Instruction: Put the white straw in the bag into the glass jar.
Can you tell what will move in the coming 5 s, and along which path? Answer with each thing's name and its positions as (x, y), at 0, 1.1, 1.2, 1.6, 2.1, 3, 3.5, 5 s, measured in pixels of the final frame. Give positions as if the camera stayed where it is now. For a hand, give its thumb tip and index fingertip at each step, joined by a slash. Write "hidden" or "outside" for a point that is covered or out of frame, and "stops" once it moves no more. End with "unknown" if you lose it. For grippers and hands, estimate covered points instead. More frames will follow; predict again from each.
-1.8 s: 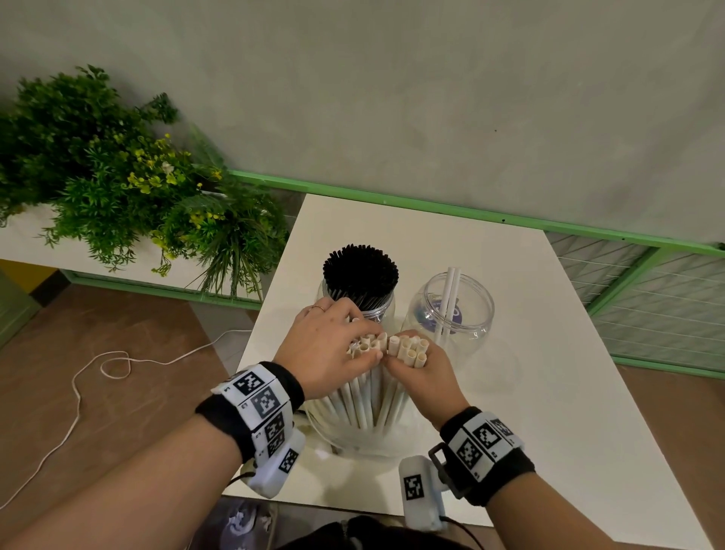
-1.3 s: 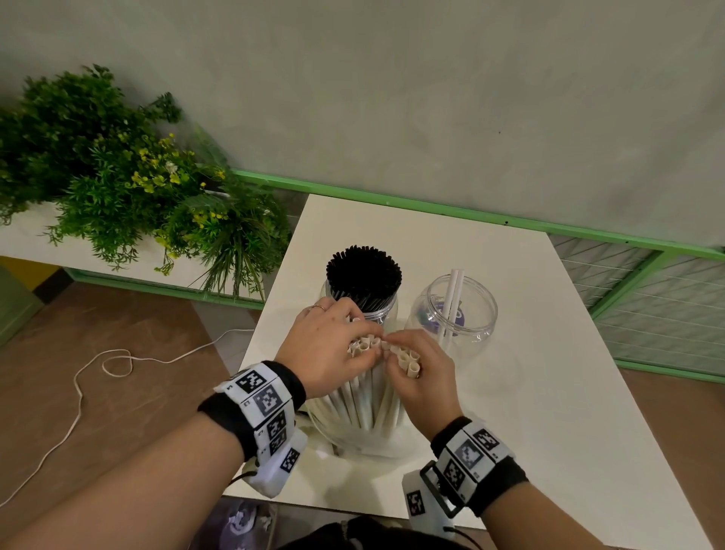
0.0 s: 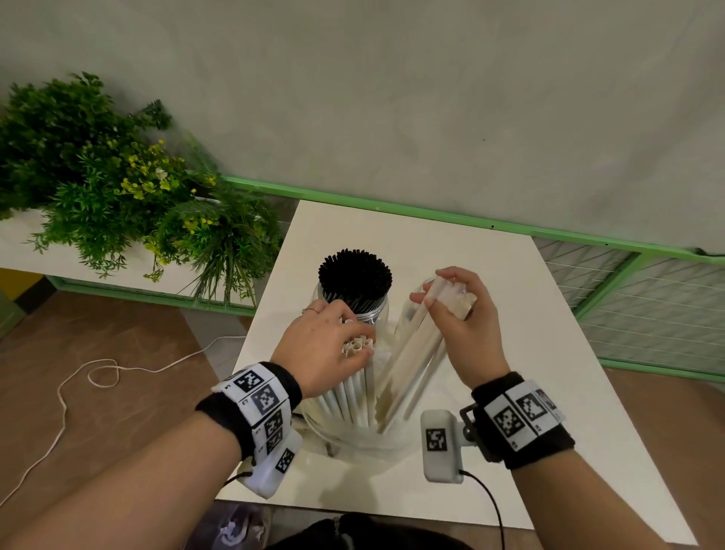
large bundle of white straws with clear plastic bag: (347, 397) (364, 385) (366, 388) (368, 386) (369, 389) (370, 390) (373, 391) (381, 386)
first bunch of white straws: (417, 352) (459, 323) (454, 323) (450, 316) (455, 307) (461, 326) (450, 310) (447, 306)
left hand: (371, 347)/(371, 339) (377, 342)/(373, 336) (377, 342)/(374, 336) (378, 340)/(375, 334) (379, 338)/(376, 333) (381, 339)/(376, 334) (386, 340)/(378, 333) (399, 335)/(388, 333)
right hand: (431, 301)/(437, 279) (453, 271)/(456, 267) (445, 278)/(448, 275) (442, 266)/(443, 259) (450, 253)/(451, 253) (433, 312)/(428, 290) (442, 261)/(438, 249) (431, 268)/(436, 258)

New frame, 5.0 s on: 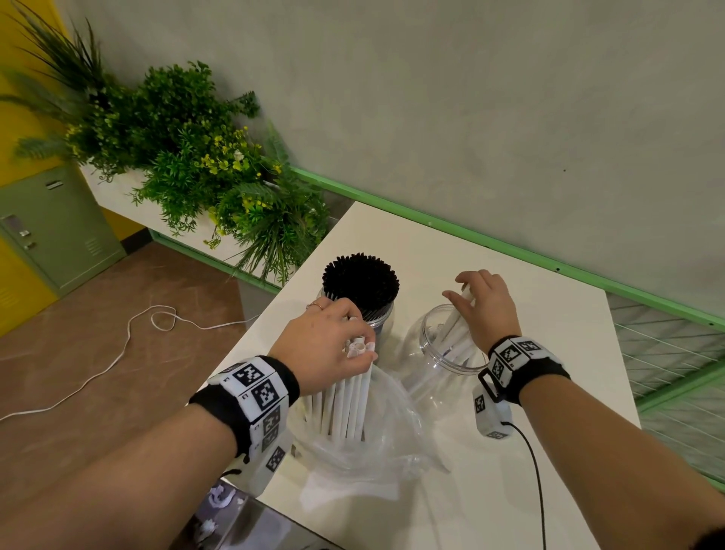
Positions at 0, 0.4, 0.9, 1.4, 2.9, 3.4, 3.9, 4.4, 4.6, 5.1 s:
large bundle of white straws with clear plastic bag: (342, 400) (342, 402) (340, 398) (341, 394) (331, 402) (330, 403) (326, 402) (328, 404) stops
first bunch of white straws: (447, 338) (449, 342) (463, 335) stops
second bunch of white straws: hidden hidden hidden hidden (371, 381) (374, 381) (371, 387) (384, 374) (400, 368) (411, 369)
left hand: (374, 353)/(370, 348) (372, 353)/(368, 348) (373, 351)/(370, 340) (360, 355)/(359, 324) (351, 347)/(351, 334) (355, 346)/(357, 340) (352, 346)/(355, 341) (354, 345)/(359, 341) stops
right hand: (448, 294)/(457, 284) (466, 296)/(460, 289) (412, 323)/(411, 296) (345, 372)/(353, 325) (355, 354)/(361, 330) (366, 351)/(410, 298) (371, 369)/(386, 330) (406, 323)/(420, 290) (429, 313)/(443, 277) (431, 308)/(440, 281)

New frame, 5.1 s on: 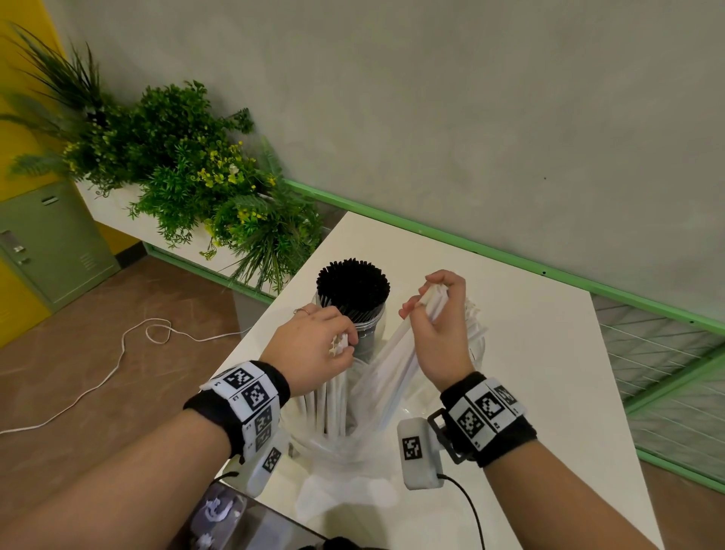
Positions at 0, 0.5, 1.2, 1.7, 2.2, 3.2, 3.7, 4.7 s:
second bunch of white straws: (397, 354) (399, 368) (513, 265) (456, 313) (454, 323) (434, 338) (434, 338) (437, 325)
right hand: (418, 306)/(425, 280) (407, 330)/(427, 303) (517, 229)/(541, 206) (457, 282)/(461, 271) (461, 284)/(461, 287) (475, 316)/(470, 295) (414, 317)/(420, 296) (450, 287)/(448, 282)

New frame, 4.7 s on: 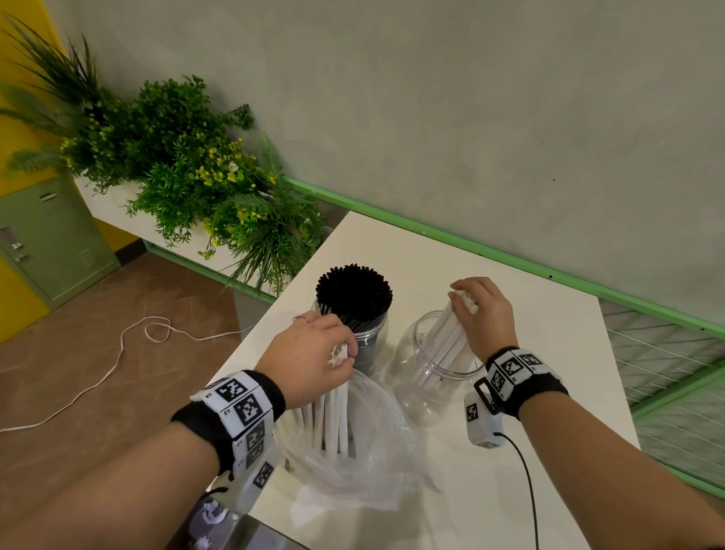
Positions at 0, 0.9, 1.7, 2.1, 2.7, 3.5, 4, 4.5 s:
large bundle of white straws with clear plastic bag: (327, 414) (326, 416) (327, 418) (329, 416) (328, 416) (312, 396) (315, 397) (319, 402)
left hand: (351, 359)/(353, 358) (352, 362)/(353, 360) (351, 364)/(353, 363) (353, 362)/(353, 362) (356, 361)/(354, 359) (316, 377)/(328, 335) (324, 373)/(338, 319) (330, 374)/(345, 347)
right hand: (455, 296)/(453, 290) (455, 308)/(451, 296) (461, 298)/(463, 285) (462, 299)/(460, 296) (466, 292)/(488, 270) (314, 390)/(335, 351) (320, 378)/(325, 359) (327, 383)/(334, 368)

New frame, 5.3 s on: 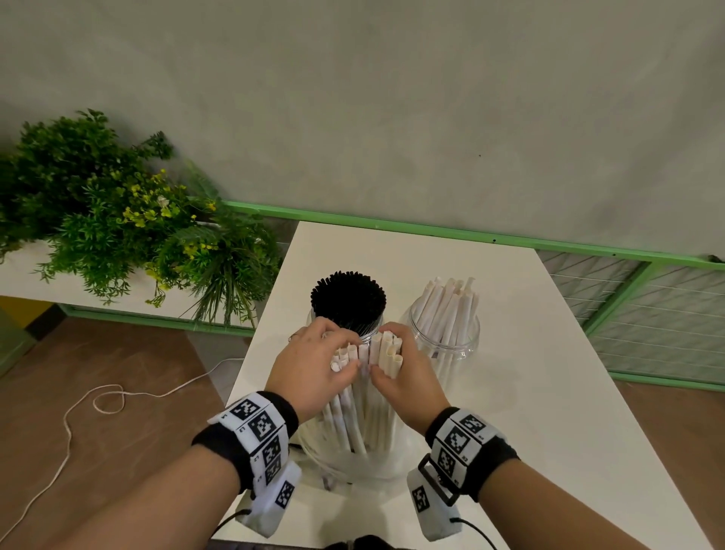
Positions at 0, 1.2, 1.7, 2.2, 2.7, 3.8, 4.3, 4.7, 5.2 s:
large bundle of white straws with clear plastic bag: (346, 403) (348, 408) (357, 409) stops
third bunch of white straws: (382, 386) (451, 286) (498, 261) (502, 260) (456, 302) (442, 322) (442, 322) (442, 322) (440, 316)
left hand: (359, 360)/(360, 344) (366, 361)/(366, 351) (374, 357)/(371, 347) stops
right hand: (371, 364)/(378, 334) (473, 241)/(485, 205) (531, 219)/(543, 193) (532, 214)/(545, 189) (466, 255)/(463, 238) (438, 290)/(442, 259) (466, 285)/(460, 270) (427, 319)/(439, 263) (424, 287)/(430, 272)

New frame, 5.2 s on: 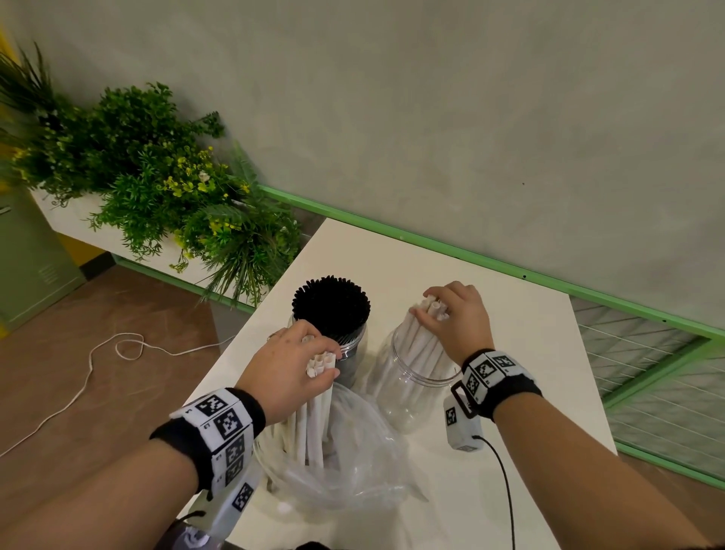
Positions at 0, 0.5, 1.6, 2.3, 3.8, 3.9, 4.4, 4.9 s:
large bundle of white straws with clear plastic bag: (307, 422) (308, 420) (304, 417) (299, 422) (289, 434) stops
fourth bunch of white straws: hidden hidden hidden hidden (331, 425) (335, 421) (434, 307) (477, 307)
left hand: (335, 371)/(339, 359) (335, 370)/(338, 358) (328, 380)/(336, 353) (304, 387)/(315, 359) (313, 394)/(319, 385) (313, 394)/(319, 387) (313, 390)/(318, 381) (313, 390)/(317, 380)
right hand: (414, 310)/(425, 297) (420, 310)/(420, 296) (328, 397)/(337, 353) (318, 404)/(315, 404) (342, 392)/(336, 361) (341, 393)/(338, 363) (468, 265)/(479, 242) (532, 264)/(543, 249)

